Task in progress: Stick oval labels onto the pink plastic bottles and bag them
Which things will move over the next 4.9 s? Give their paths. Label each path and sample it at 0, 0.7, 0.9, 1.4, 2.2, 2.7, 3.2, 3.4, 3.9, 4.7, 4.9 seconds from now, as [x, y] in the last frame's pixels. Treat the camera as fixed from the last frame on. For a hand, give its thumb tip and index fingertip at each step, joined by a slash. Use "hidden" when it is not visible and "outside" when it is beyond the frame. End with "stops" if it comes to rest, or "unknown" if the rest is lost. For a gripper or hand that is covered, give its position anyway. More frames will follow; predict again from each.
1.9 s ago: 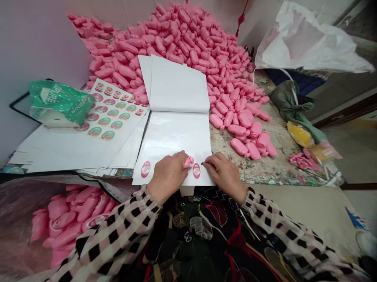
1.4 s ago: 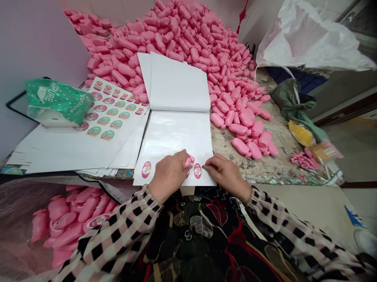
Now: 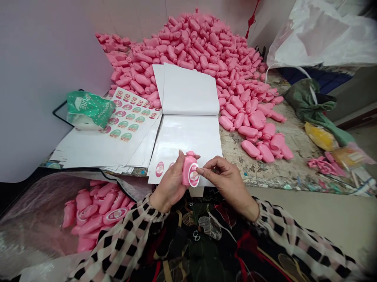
pink oval label: [194, 175] [193, 173] [192, 173] [192, 173] [192, 173] [185, 167] [189, 168] [188, 168] [191, 170] stops
small thin blade tool: hidden hidden hidden hidden [199, 168] [201, 177] [201, 170] [201, 169] [204, 169] hidden hidden
left hand: [183, 151]/[196, 155] [184, 153]/[201, 158] [185, 152]/[202, 159] [184, 153]/[200, 157] [185, 153]/[201, 158] [174, 150]/[190, 150] [177, 152]/[192, 152] [176, 151]/[192, 152] [191, 156]/[192, 153] [193, 155]/[194, 150] [194, 156]/[196, 151]
right hand: [200, 169]/[204, 172] [198, 166]/[203, 171] [198, 167]/[203, 172] [199, 166]/[203, 172] [200, 171]/[201, 173] [191, 180]/[196, 178] [193, 174]/[198, 181] [193, 174]/[198, 181] [194, 177]/[200, 183] [193, 180]/[201, 187] [194, 174]/[201, 174]

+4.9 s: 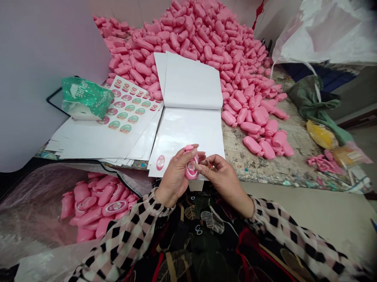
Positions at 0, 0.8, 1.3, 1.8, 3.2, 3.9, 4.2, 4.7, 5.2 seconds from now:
pink plastic bottle: [252, 145] [252, 145] [252, 145] [241, 140] [184, 153] [184, 155] [179, 158] [188, 162] [188, 163]
small thin blade tool: hidden hidden [250, 159] hidden [204, 161] [202, 167] hidden hidden hidden
right hand: [196, 168]/[203, 168] [203, 160]/[200, 167] [245, 160]/[239, 155] [243, 149]/[242, 138] [204, 161]/[204, 163] [202, 169]/[202, 171] [205, 166]/[207, 168] [196, 161]/[200, 164] [196, 161]/[200, 164]

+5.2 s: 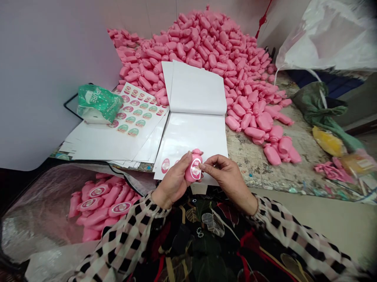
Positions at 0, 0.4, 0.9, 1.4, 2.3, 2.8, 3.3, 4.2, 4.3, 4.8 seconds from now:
pink plastic bottle: [194, 166] [194, 166] [195, 167] [196, 167] [204, 173] hidden hidden hidden hidden hidden
pink plastic bottle: [272, 155] [272, 155] [272, 155] [272, 155] [272, 155] [272, 152] [246, 148] [179, 160] stops
pink oval label: [196, 168] [196, 169] [196, 170] [198, 170] [203, 175] hidden hidden hidden hidden hidden
small thin blade tool: hidden hidden hidden hidden hidden [280, 162] [250, 162] [196, 163] stops
left hand: [191, 153]/[200, 152] [192, 153]/[201, 152] [192, 153]/[202, 153] [205, 165]/[203, 155] [216, 190]/[212, 166] [182, 158]/[187, 154] [167, 180]/[166, 169] [180, 163]/[180, 159] stops
right hand: [201, 165]/[205, 167] [201, 165]/[205, 167] [201, 166]/[205, 168] [203, 166]/[205, 169] [210, 177]/[207, 160] [270, 159]/[271, 154] [247, 158]/[249, 147] [198, 163]/[198, 164] stops

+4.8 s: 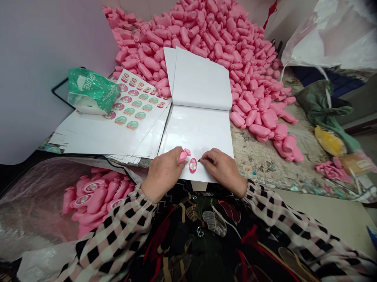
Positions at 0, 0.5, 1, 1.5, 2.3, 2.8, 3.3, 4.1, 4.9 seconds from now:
pink plastic bottle: [183, 156] [183, 156] [189, 187] [189, 189] [172, 194] [179, 176] [182, 177] [183, 177] [187, 178]
pink oval label: [193, 165] [193, 165] [193, 165] [192, 168] [201, 164] [185, 180] [186, 178] [185, 177] [190, 176]
left hand: [185, 159]/[183, 155] [185, 158]/[184, 156] [184, 187]/[201, 172] [183, 186]/[201, 173] [184, 193]/[184, 169] [173, 156]/[190, 155] [176, 157]/[194, 156] [176, 158]/[194, 158] [199, 187]/[192, 160]
right hand: [203, 160]/[202, 162] [202, 162]/[202, 164] [198, 161]/[202, 165] [199, 170]/[200, 172] [208, 161]/[212, 163] [190, 175]/[198, 176] [192, 173]/[199, 174] [196, 173]/[195, 176] [199, 172]/[198, 176]

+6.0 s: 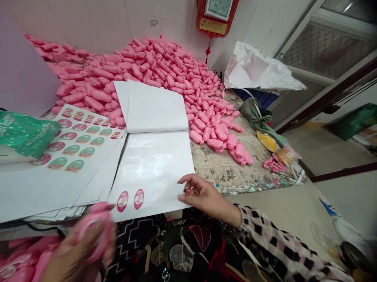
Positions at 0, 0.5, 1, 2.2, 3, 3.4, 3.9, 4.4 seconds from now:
pink plastic bottle: [239, 150] [238, 151] [196, 162] [129, 212] [140, 228] [140, 227] [111, 230] [129, 222]
pink oval label: [138, 199] [138, 199] [138, 199] [138, 199] [138, 199] [132, 201] [125, 227] [129, 228]
small thin blade tool: [191, 191] hidden hidden [147, 192] hidden hidden hidden hidden
right hand: [179, 198]/[178, 185] [233, 153]/[240, 147] [207, 165]/[201, 160] [148, 192]/[150, 192] [141, 195]/[147, 197] [138, 197]/[143, 199] [129, 218]/[141, 216] [133, 219]/[143, 218]

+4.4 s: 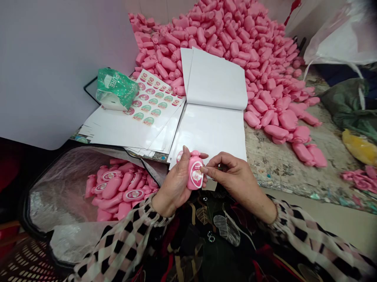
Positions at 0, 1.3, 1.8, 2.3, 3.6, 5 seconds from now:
pink plastic bottle: [276, 132] [276, 132] [276, 132] [254, 133] [186, 175] [178, 184]
pink oval label: [180, 157] [180, 157] [180, 157] [180, 157] [180, 157] [188, 154]
small thin blade tool: hidden [217, 169] hidden hidden [189, 153] hidden
left hand: [186, 147]/[207, 156] [216, 191]/[213, 174] unknown
right hand: [204, 168]/[209, 171] [204, 175]/[209, 160] [262, 142]/[259, 136] [260, 140]/[258, 132] [191, 153]/[191, 154] [195, 150]/[200, 154]

